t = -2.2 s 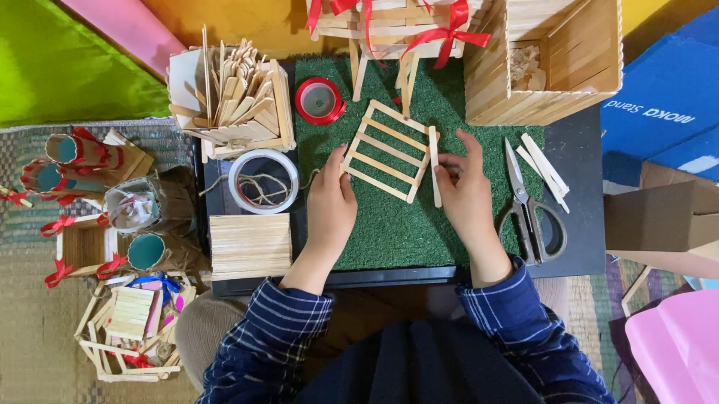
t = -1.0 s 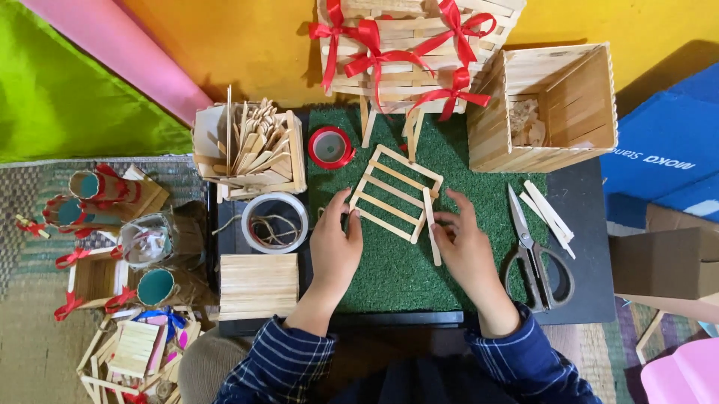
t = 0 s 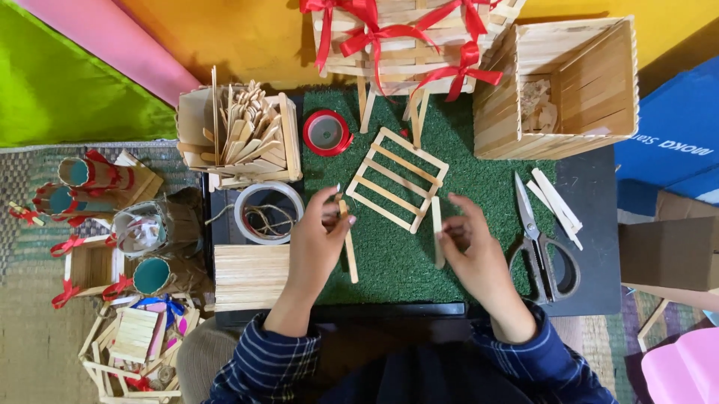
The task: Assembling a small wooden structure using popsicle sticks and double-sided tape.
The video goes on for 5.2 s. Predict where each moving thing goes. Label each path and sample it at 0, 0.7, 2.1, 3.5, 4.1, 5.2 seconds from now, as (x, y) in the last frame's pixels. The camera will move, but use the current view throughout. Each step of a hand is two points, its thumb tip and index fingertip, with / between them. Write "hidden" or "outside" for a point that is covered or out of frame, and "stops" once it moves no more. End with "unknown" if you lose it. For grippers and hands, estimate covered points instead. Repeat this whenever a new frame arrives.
pale popsicle stick: (438, 232) (422, 262) (429, 236) (409, 261) stops
tan popsicle stick: (348, 240) (350, 234) (345, 213) (343, 205) (342, 206) (341, 221)
left hand: (353, 219)/(337, 190) (352, 210)/(342, 190) (346, 216)/(340, 187) (344, 203)/(336, 184) (342, 202)/(335, 185) (278, 136)/(257, 123)
right hand: (440, 241)/(448, 197) (426, 268)/(423, 226) (414, 232)/(411, 220) (410, 255)/(414, 235) (411, 252)/(414, 240) (436, 235)/(438, 225)

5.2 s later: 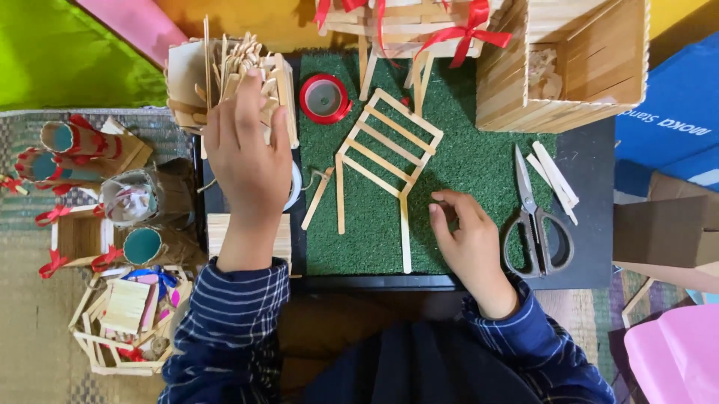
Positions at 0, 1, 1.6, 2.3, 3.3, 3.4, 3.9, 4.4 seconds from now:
tan popsicle stick: hidden (419, 216) (448, 159) (445, 162) (447, 169) stops
left hand: (277, 96)/(256, 77) (410, 214)/(387, 167) (340, 195)/(335, 182) (332, 190)/(331, 178) (329, 191)/(328, 180) (331, 192)/(328, 181) (381, 219)/(387, 215) (390, 224)/(398, 224)
right hand: (435, 208)/(437, 197) (413, 237)/(418, 233) (443, 169)/(455, 159) (443, 169)/(455, 156) (445, 191)/(452, 176) (446, 192)/(451, 178) (412, 216)/(406, 208) (403, 223)/(401, 219)

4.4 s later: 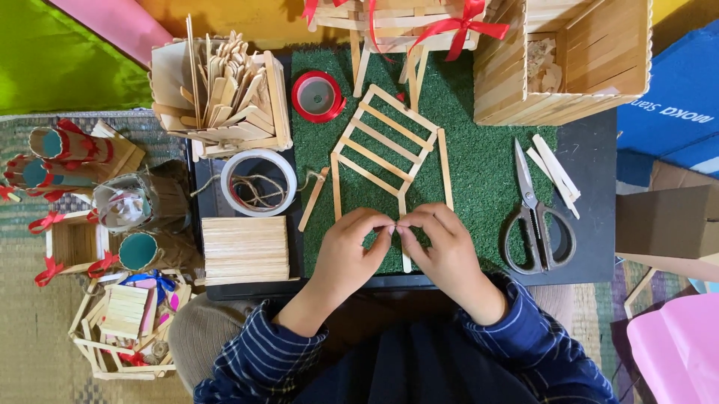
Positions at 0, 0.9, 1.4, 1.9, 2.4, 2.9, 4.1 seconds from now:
tan popsicle stick: (336, 191) (336, 191) (335, 179) (331, 178) (402, 214) (405, 218) (405, 224)
left hand: (388, 226)/(397, 226) (346, 189)/(347, 174) (335, 182)/(337, 171) (329, 189)/(331, 171) (392, 227)/(404, 198) (395, 229)/(408, 201) (398, 234)/(412, 206)
right hand: (402, 225)/(399, 220) (421, 224)/(419, 224) (421, 222)/(418, 224) (424, 219)/(423, 219) (424, 207)/(422, 206) (419, 208)/(419, 209) (421, 212)/(426, 213)

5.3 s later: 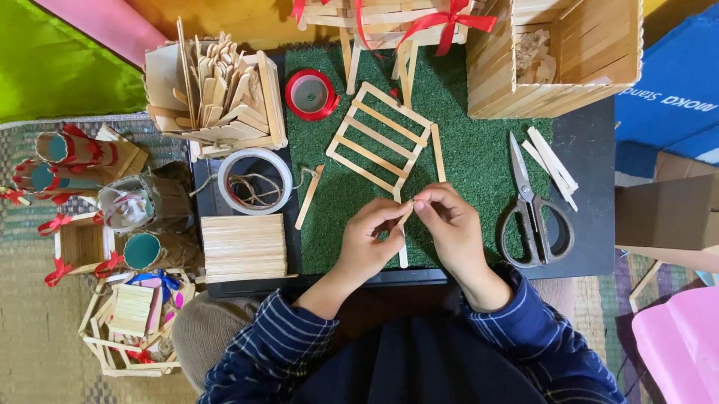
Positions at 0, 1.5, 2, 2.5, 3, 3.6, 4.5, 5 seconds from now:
tan popsicle stick: (402, 220) (403, 228) (406, 232) (407, 231) (407, 231) (406, 229) (401, 218) (326, 167)
left hand: (401, 227)/(410, 202) (410, 230)/(414, 203) (411, 237)/(415, 210) (412, 236)/(413, 208) (413, 236)/(415, 208) (408, 232)/(409, 205) (407, 217)/(407, 190) (335, 178)/(329, 165)
right hand: (416, 203)/(415, 202) (424, 194)/(421, 189) (426, 202)/(425, 197) (428, 200)/(426, 197) (427, 198)/(427, 194) (422, 211)/(421, 212) (594, 48)/(589, 40) (437, 152)/(429, 151)

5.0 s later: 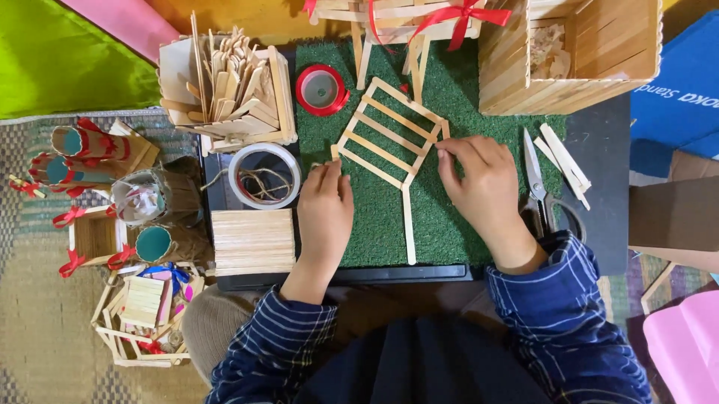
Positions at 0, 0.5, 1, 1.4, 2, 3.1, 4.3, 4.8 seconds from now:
tan popsicle stick: (335, 164) (339, 163) (340, 163) (341, 162) (341, 162) (341, 179) stops
tan popsicle stick: (448, 158) (450, 162) (451, 161) (451, 162) (451, 162) (458, 148) (456, 139) (455, 140)
left hand: (344, 175)/(339, 162) (349, 174)/(343, 163) (349, 175)/(344, 164) (348, 174)/(344, 163) (347, 171)/(345, 159) (347, 167)/(339, 155) (410, 201)/(401, 189) (404, 217)/(403, 202)
right hand: (447, 150)/(439, 149) (450, 151)/(446, 151) (452, 151)/(447, 150) (452, 151)/(447, 151) (454, 154)/(455, 145) (459, 153)/(464, 141) (445, 134)/(451, 123) (446, 135)/(451, 123)

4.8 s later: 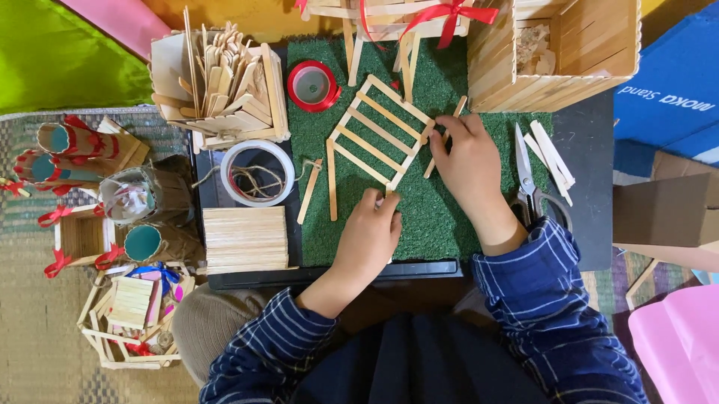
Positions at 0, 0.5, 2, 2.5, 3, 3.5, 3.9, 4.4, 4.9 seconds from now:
tan popsicle stick: (331, 180) (330, 150) (329, 149) (329, 148) (330, 147) (331, 144) (329, 150) (326, 157) (325, 161)
left hand: (396, 214)/(395, 199) (343, 165)/(339, 151) (342, 162)/(338, 149) (341, 161)/(337, 149) (342, 160)/(338, 151) (343, 158)/(339, 146) (339, 159)/(330, 140) (320, 158)/(322, 144) (326, 158)/(327, 143)
right hand: (437, 133)/(441, 121) (437, 135)/(442, 124) (418, 62)/(419, 68) (424, 60)/(419, 45) (428, 131)/(428, 117) (434, 124)/(431, 112) (442, 122)/(437, 112) (452, 120)/(449, 111) (451, 155)/(453, 138)

